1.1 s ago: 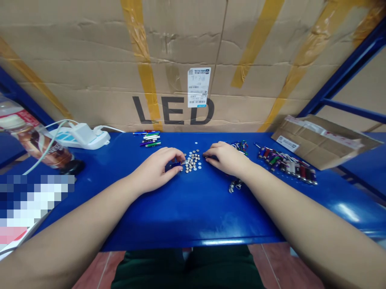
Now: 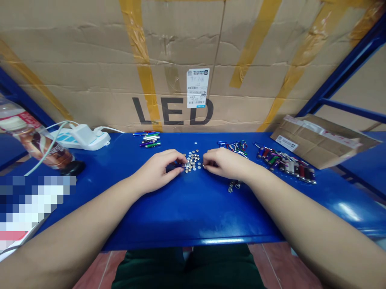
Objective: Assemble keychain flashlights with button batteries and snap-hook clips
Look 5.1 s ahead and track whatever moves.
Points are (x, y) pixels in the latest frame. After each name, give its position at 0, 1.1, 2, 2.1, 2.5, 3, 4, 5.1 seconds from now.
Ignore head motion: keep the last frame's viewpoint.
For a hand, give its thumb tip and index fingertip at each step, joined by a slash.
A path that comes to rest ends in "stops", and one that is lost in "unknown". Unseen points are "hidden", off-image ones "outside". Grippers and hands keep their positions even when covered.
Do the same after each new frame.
blue flashlight body: (175, 165) (175, 165) (175, 165) (175, 165) (178, 166) (185, 168) hidden (192, 174)
silver button battery: (204, 166) (205, 168) (205, 168) (205, 168) (204, 167) (192, 170) hidden hidden
left hand: (183, 167)/(186, 165) (180, 167)/(183, 166) (181, 168)/(184, 166) (181, 168)/(185, 166) (181, 168)/(187, 166) (186, 168)/(195, 167) (180, 162)/(184, 161) (191, 176)/(192, 175)
right hand: (208, 167)/(208, 170) (214, 164)/(212, 167) (213, 165)/(210, 167) (213, 165)/(211, 167) (206, 167)/(203, 166) (192, 179)/(186, 173) (192, 167)/(190, 164) (204, 173)/(200, 172)

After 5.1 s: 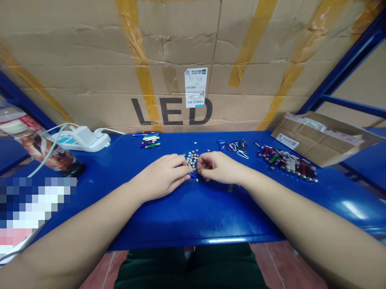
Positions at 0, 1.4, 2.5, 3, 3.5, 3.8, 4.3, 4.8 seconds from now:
blue flashlight body: (191, 174) (184, 170) (182, 168) (182, 169) (183, 169) (182, 169) (181, 168) (178, 170)
left hand: (190, 176)/(192, 175) (188, 173)/(190, 171) (185, 171)/(188, 169) (186, 172)/(188, 170) (187, 172)/(190, 171) (186, 172)/(188, 169) (184, 172)/(187, 169) (182, 173)/(185, 170)
right hand: (203, 173)/(200, 171) (193, 173)/(192, 172) (209, 186)/(207, 188) (195, 172)/(195, 174) (195, 173)/(193, 176) (209, 161)/(206, 161) (203, 182)/(198, 180) (210, 243)/(204, 242)

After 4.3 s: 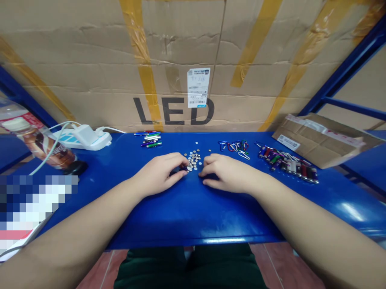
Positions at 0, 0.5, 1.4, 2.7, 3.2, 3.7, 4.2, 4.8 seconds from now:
silver flashlight end cap: hidden (239, 171) (239, 171) (239, 171) (239, 171) (239, 171) (238, 168) (195, 166)
silver button battery: hidden (206, 236) (186, 168) hidden hidden hidden hidden hidden
right hand: (204, 182)/(199, 180) (211, 242)/(205, 241) (189, 171)/(185, 173) (195, 169)/(192, 169) (206, 162)/(201, 164) (236, 160)/(232, 160) (241, 168)/(238, 169) (197, 167)/(196, 169)

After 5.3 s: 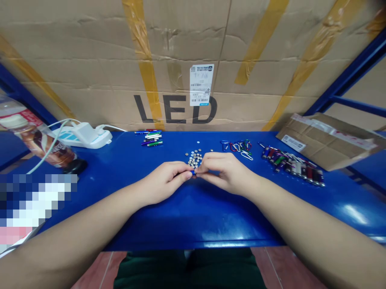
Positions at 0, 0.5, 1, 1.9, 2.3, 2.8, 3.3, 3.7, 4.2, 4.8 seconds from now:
blue flashlight body: (191, 172) (192, 169) (193, 169) (174, 163) (177, 163) (183, 166) (178, 167) (177, 170) (175, 161) (175, 163)
blue carabiner clip: (225, 146) (225, 146) (225, 146) (223, 153) (218, 154) (196, 161) (194, 174) (194, 171) (192, 159) (192, 157)
silver flashlight end cap: (195, 172) (196, 167) (197, 167) (182, 155) (184, 159) (190, 166) (188, 167) (186, 168) (182, 157) (182, 158)
left hand: (192, 172)/(195, 179) (193, 172)/(197, 170) (193, 173)/(198, 170) (184, 151)/(187, 149) (184, 160)/(187, 154) (193, 169)/(193, 163) (196, 169)/(194, 168) (198, 174)/(190, 176) (193, 160)/(183, 166) (196, 158)/(191, 166)
right hand: (199, 175)/(199, 179) (194, 167)/(201, 166) (192, 168)/(201, 172) (227, 152)/(224, 154) (224, 156)/(224, 157) (197, 170)/(190, 159) (197, 172)/(192, 175) (197, 166)/(190, 171) (189, 168)/(192, 153) (190, 162)/(189, 147)

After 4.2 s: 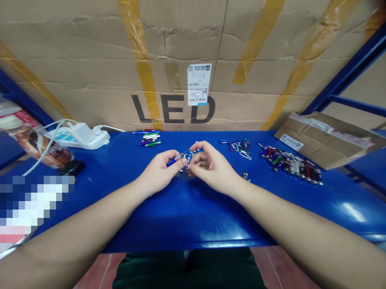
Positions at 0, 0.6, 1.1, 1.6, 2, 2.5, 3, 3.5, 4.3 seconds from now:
blue flashlight body: (173, 161) (172, 164) (170, 164) (171, 167) (172, 168) (191, 170) (258, 154) (256, 151) hidden
blue carabiner clip: (190, 159) (189, 157) (190, 158) (192, 162) (196, 163) (208, 157) (261, 142) (260, 142) hidden
silver flashlight end cap: (180, 157) (180, 158) (181, 159) (183, 164) (187, 164) (201, 163) (260, 147) hidden hidden
left hand: (191, 160)/(181, 166) (194, 158)/(189, 166) (192, 160)/(190, 168) (192, 165)/(192, 169) (191, 166)/(190, 164) (194, 177)/(194, 172) (190, 180)/(193, 176) (190, 180)/(193, 177) (169, 152)/(171, 152)
right hand: (187, 168)/(190, 153) (188, 162)/(186, 147) (189, 163)/(186, 147) (195, 166)/(186, 158) (195, 168)/(191, 160) (210, 152)/(208, 154) (255, 138)/(259, 139) (259, 139)/(261, 141) (259, 148)/(260, 145)

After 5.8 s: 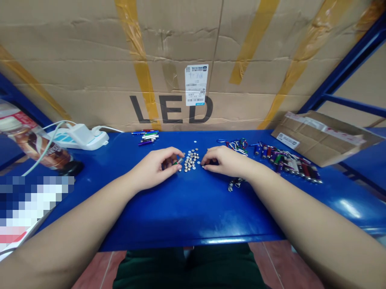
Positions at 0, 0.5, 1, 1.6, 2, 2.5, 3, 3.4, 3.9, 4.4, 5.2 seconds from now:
green flashlight body: (173, 162) (180, 169) (180, 169) (177, 166) (175, 165) (176, 166) (175, 166) (175, 167) (176, 167) (177, 165) (172, 165)
silver button battery: (203, 166) (193, 168) (189, 169) hidden hidden hidden hidden hidden hidden hidden hidden
left hand: (182, 166)/(183, 158) (189, 174)/(189, 169) (189, 174)/(189, 171) (186, 172)/(187, 169) (184, 169)/(185, 167) (183, 170)/(185, 167) (182, 170)/(185, 168) (184, 171)/(186, 169) (185, 171)/(186, 169) (185, 170)/(188, 165) (181, 170)/(184, 166)
right hand: (207, 167)/(202, 167) (195, 168)/(195, 168) (193, 170)/(192, 172) (199, 165)/(197, 166) (203, 163)/(199, 163) (197, 167)/(193, 167) (194, 167)/(193, 166) (191, 165)/(192, 166) (190, 169)/(187, 172) (196, 162)/(193, 162) (211, 248)/(199, 227)

